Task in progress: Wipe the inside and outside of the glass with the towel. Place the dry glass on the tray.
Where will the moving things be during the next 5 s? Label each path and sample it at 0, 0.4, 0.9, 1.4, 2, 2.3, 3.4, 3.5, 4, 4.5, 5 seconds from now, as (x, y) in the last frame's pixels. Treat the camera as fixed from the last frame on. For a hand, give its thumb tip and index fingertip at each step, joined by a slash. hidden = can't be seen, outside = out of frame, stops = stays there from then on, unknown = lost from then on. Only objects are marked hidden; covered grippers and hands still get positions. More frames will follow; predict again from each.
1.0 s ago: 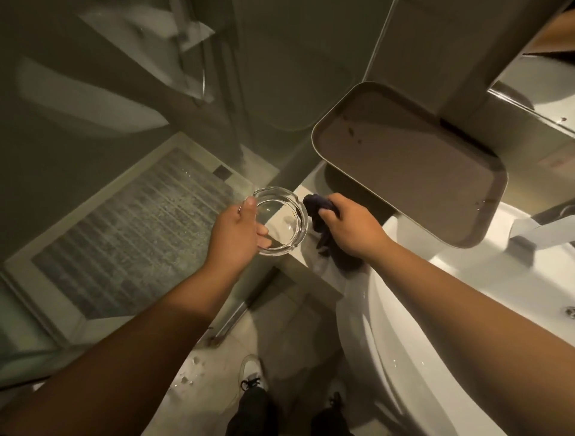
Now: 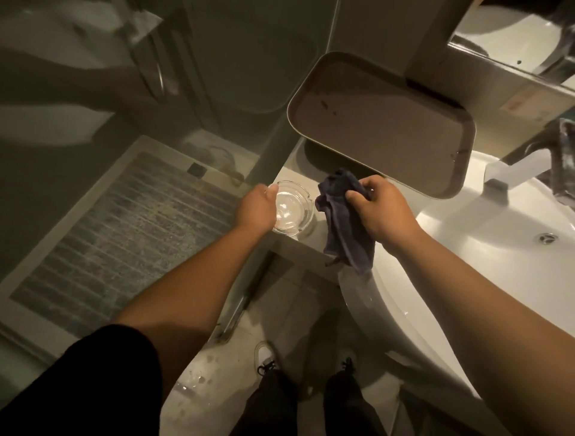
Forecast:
dark blue towel: (345, 219) (346, 218) (348, 220) (357, 221) (464, 329) (485, 402) (448, 375) (451, 377) (455, 375) (450, 377) (450, 377)
left hand: (273, 182)/(271, 197) (283, 175)/(276, 186) (284, 176)/(274, 181) (310, 157)/(307, 153) (442, 280)/(442, 279) (464, 354)/(467, 343) (472, 348)/(473, 322) (478, 365)/(472, 335) (446, 393)/(453, 364) (375, 341)/(358, 286) (290, 248)/(265, 203)
right hand: (347, 186)/(351, 185) (344, 184)/(347, 184) (345, 186)/(345, 188) (357, 191)/(354, 187) (505, 347)/(501, 330) (544, 425)/(543, 417) (467, 420)/(493, 421) (479, 423)/(524, 402) (460, 407)/(466, 364) (433, 350)/(442, 302) (307, 244)/(318, 204)

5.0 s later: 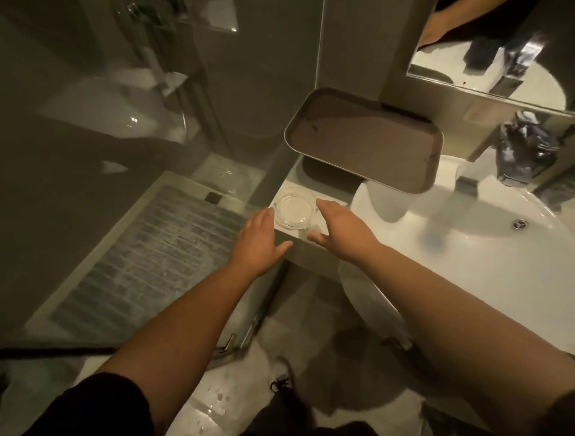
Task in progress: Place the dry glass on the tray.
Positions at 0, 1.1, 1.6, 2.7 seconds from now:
clear glass ashtray: (295, 209) (294, 204) (314, 160) (348, 113)
left hand: (291, 240)/(269, 205) (297, 223)/(280, 186) (315, 186)/(292, 137) (346, 132)/(336, 96)
right hand: (304, 235)/(312, 203) (300, 227)/(308, 183) (315, 191)/(328, 144) (347, 134)/(362, 102)

